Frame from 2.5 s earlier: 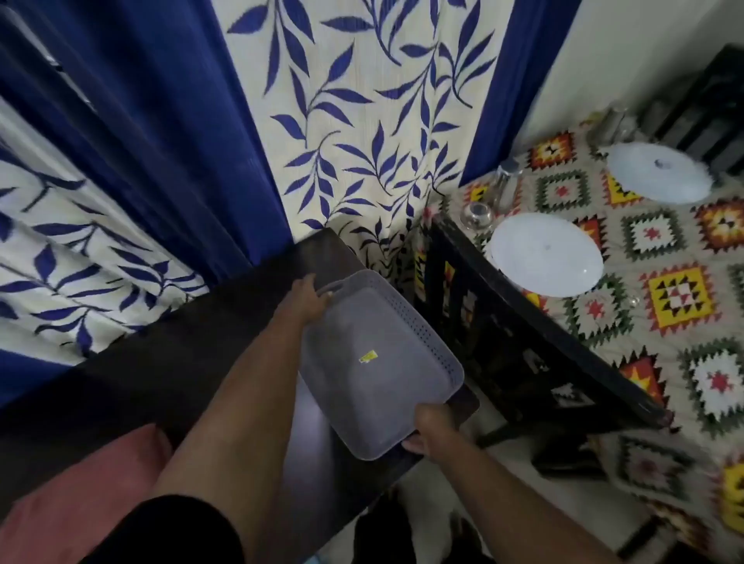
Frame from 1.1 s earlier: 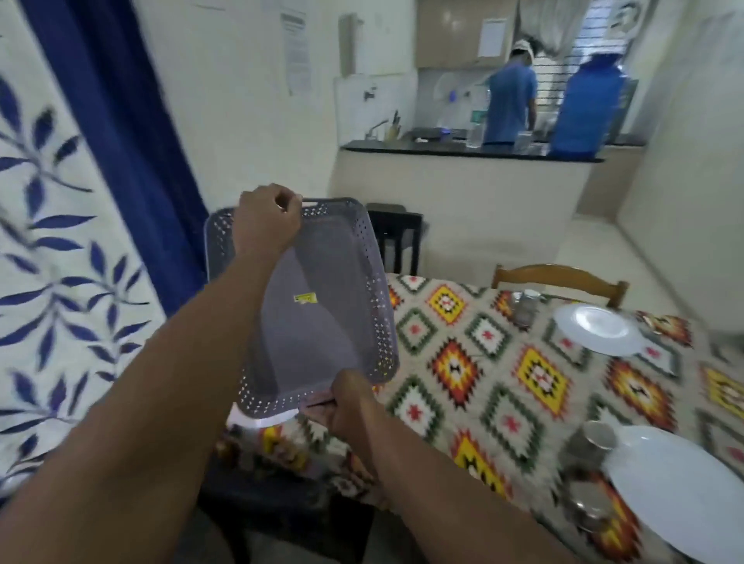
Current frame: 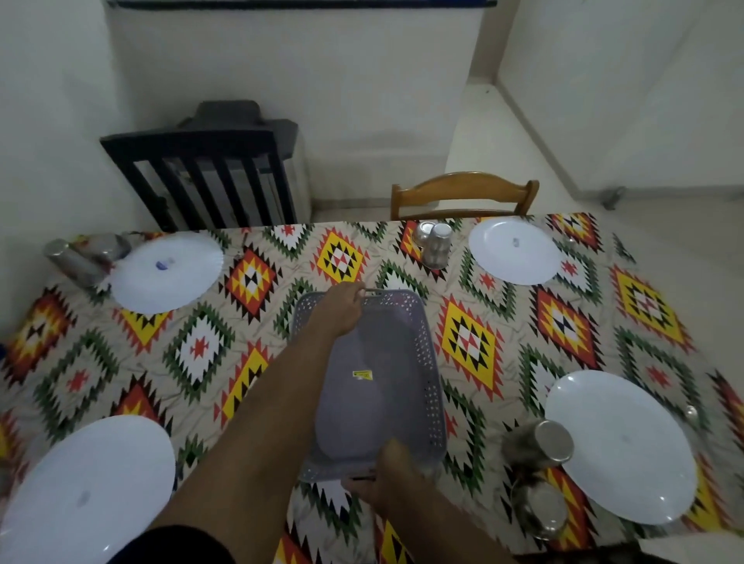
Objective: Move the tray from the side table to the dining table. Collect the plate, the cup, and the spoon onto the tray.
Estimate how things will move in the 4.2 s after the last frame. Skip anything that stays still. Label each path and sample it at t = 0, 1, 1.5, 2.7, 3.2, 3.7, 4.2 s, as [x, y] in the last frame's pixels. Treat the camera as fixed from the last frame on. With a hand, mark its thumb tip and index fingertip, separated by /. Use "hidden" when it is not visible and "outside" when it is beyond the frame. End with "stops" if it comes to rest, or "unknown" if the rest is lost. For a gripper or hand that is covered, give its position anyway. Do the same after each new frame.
grey plastic tray: [370, 384] [354, 337] stops
plain white plate: [84, 494] [84, 494] [84, 494] [102, 499] [31, 440] [115, 452] [136, 463]
left hand: [361, 290]/[361, 289] [293, 402]/[301, 399] [174, 506]/[175, 529] [62, 547]/outside outside [6, 536]/[33, 515] [65, 553]/[57, 527]
right hand: [368, 422]/[363, 439] [355, 420]/[336, 450] [253, 448]/[246, 479] [117, 468]/[173, 435] [110, 420]/[101, 393] [158, 395]/[146, 394] [207, 410]/[153, 397]

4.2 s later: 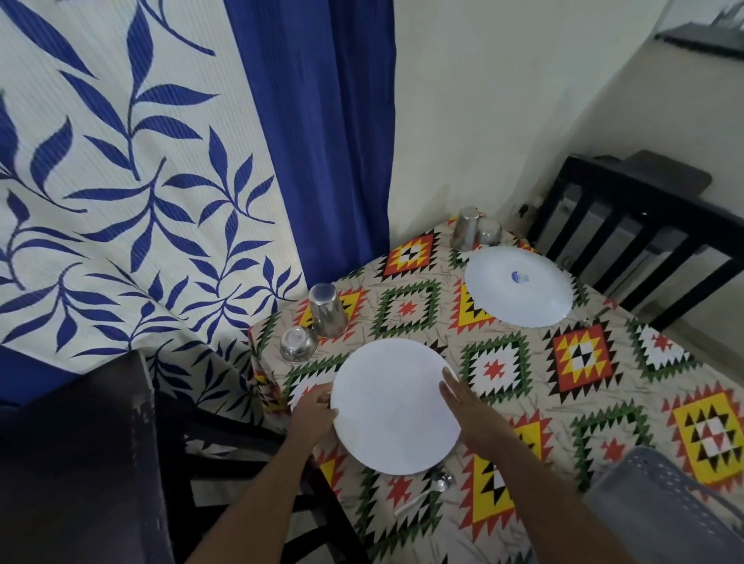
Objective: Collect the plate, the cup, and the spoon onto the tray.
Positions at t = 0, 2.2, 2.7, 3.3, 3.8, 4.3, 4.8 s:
steel cup: [327, 310] [327, 310] [327, 310] [327, 306] [393, 340] [409, 371] [413, 375]
small steel bowl: [298, 343] hidden [363, 384] [368, 392] stops
steel spoon: [427, 492] [427, 492] [427, 492] [427, 492] [427, 492] [427, 492] [409, 432]
right hand: [463, 427]/[443, 377] [297, 352]/[285, 332] [357, 399]/[362, 370] [307, 304]/[319, 269] [381, 336]/[392, 308] [393, 369]/[410, 340] [458, 399]/[461, 401]

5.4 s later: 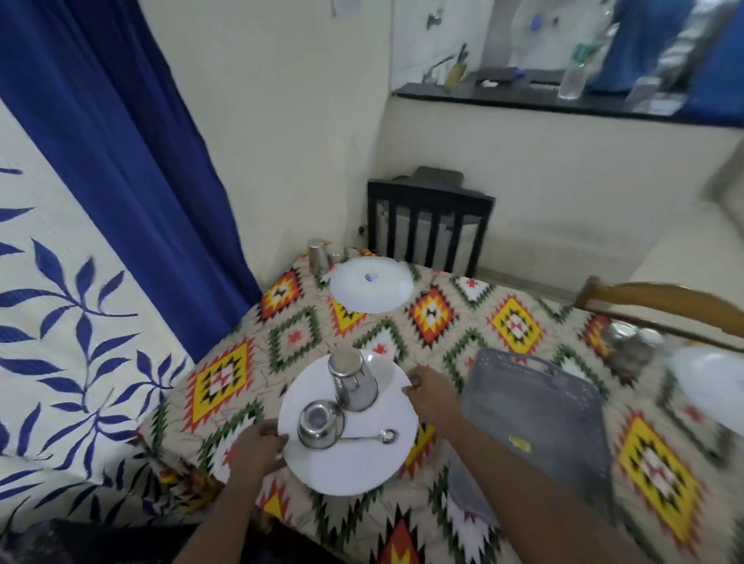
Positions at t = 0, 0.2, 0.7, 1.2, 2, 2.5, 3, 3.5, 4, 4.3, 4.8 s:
plain white plate: [348, 422] [382, 428] [577, 501] outside outside outside outside outside outside outside outside
steel cup: [352, 378] [395, 381] [641, 465] outside outside outside outside outside outside outside outside
small steel bowl: [321, 423] [352, 424] [550, 493] outside outside outside outside outside outside outside outside
steel spoon: [371, 437] [406, 450] [620, 561] outside outside outside outside outside outside outside outside
left hand: [286, 444]/[286, 432] [310, 437]/[313, 427] [495, 486]/[500, 476] outside outside outside outside outside outside outside outside
right hand: [409, 391]/[410, 388] [457, 413]/[457, 423] outside outside outside outside outside outside outside outside outside

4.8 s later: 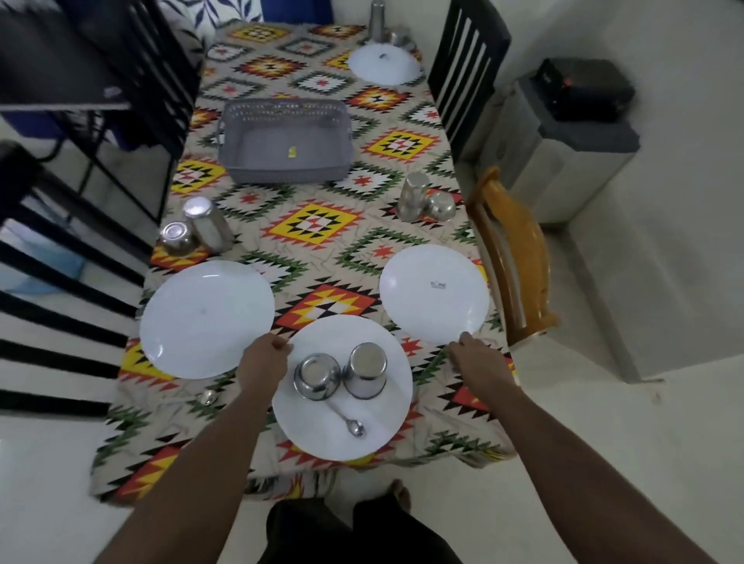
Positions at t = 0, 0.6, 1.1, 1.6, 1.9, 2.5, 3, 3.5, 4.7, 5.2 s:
steel cup: [413, 197] [413, 197] [413, 197] [413, 197] [413, 197] [413, 197] [413, 196] [410, 199] [359, 360] [368, 372]
steel spoon: [405, 385] [348, 419] [319, 418] [331, 421] stops
left hand: [288, 344]/[285, 348] [287, 346]/[284, 348] [182, 377]/[187, 370] [126, 410]/[127, 398] [119, 376]/[121, 370] [225, 298]/[227, 292] [348, 337]/[341, 292] [400, 391]/[387, 323] [390, 370]/[359, 331] [402, 386]/[357, 333]
right hand: [465, 364]/[456, 356] [359, 423]/[361, 421] [342, 423]/[342, 412] [213, 396]/[203, 398] [219, 362]/[207, 360] [251, 262]/[249, 259] [416, 192]/[428, 180] [408, 195]/[417, 178] [437, 300]/[418, 269] [431, 208]/[440, 183]

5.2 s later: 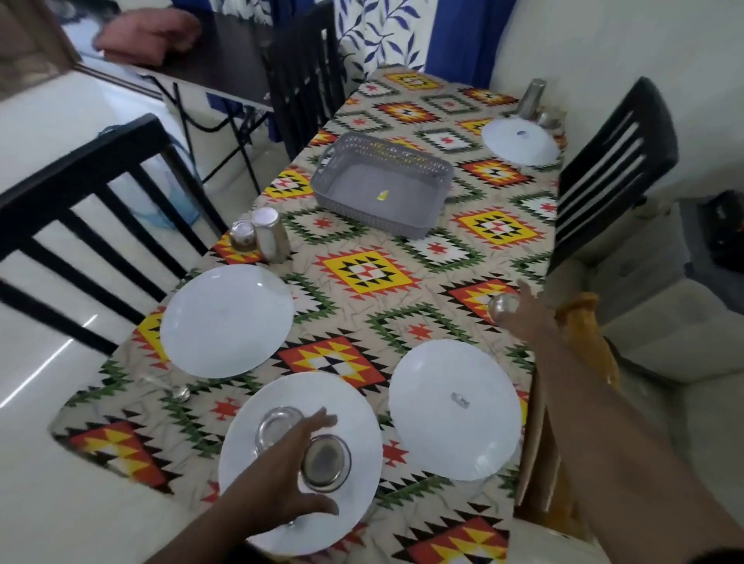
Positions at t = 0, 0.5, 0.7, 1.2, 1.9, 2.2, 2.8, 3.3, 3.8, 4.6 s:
white plate with tulip print: [455, 408] [455, 408] [455, 408] [455, 408] [455, 408] [452, 406] [456, 410] [472, 384] [431, 377] [419, 414]
small steel bowl: [503, 307] [443, 318] [314, 383] [272, 432] [289, 435] stops
left hand: [340, 511]/[331, 416] [238, 424]/[244, 412] [246, 439]/[250, 413] [237, 427]/[246, 412] [320, 380]/[326, 377] [384, 365]/[385, 355] [405, 378]/[402, 375] [423, 336]/[420, 353] [403, 355]/[395, 354] [324, 353]/[326, 361]
right hand: [495, 309]/[519, 286] [427, 321]/[446, 325] [299, 421]/[304, 364] [273, 441]/[269, 396] [409, 399]/[414, 408] [495, 425]/[510, 448] [485, 436]/[504, 460] [491, 379]/[516, 376] [454, 448]/[443, 426] [407, 486]/[411, 482]

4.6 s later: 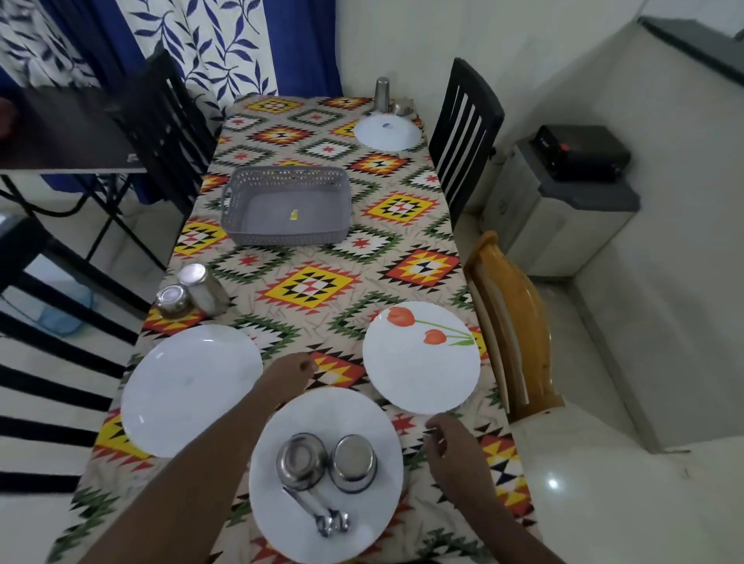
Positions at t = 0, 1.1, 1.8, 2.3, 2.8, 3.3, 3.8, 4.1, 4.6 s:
plain white plate: [327, 474] [375, 379] [419, 354] [418, 357] [409, 376] [388, 401] [381, 403] stops
steel cup: [352, 462] [378, 396] [441, 350] [435, 358] [431, 374] [409, 380] [392, 372] [377, 364] [374, 364]
small steel bowl: [302, 459] [331, 384] [392, 352] [386, 359] [382, 392] [395, 435] [403, 431] [380, 418] [353, 416]
steel spoon: [330, 511] [374, 431] [434, 387] [425, 394] [433, 413] [431, 395] stops
steel spoon: [312, 512] [354, 425] [419, 380] [412, 387] [417, 413] [427, 412] [421, 418] stops
left hand: [305, 372]/[310, 378] [336, 320]/[335, 316] [386, 300]/[386, 297] [382, 306]/[381, 302] [354, 351]/[355, 354] [365, 468]/[334, 461] [417, 474]/[399, 414] [387, 439]/[374, 405] [346, 423]/[335, 394]
right hand: [425, 439]/[426, 434] [438, 384]/[442, 391] [483, 341]/[492, 348] [475, 347]/[483, 353] [465, 353]/[463, 358] [449, 356]/[436, 341] [386, 401]/[404, 365] [388, 388]/[399, 351] [380, 416]/[373, 412]

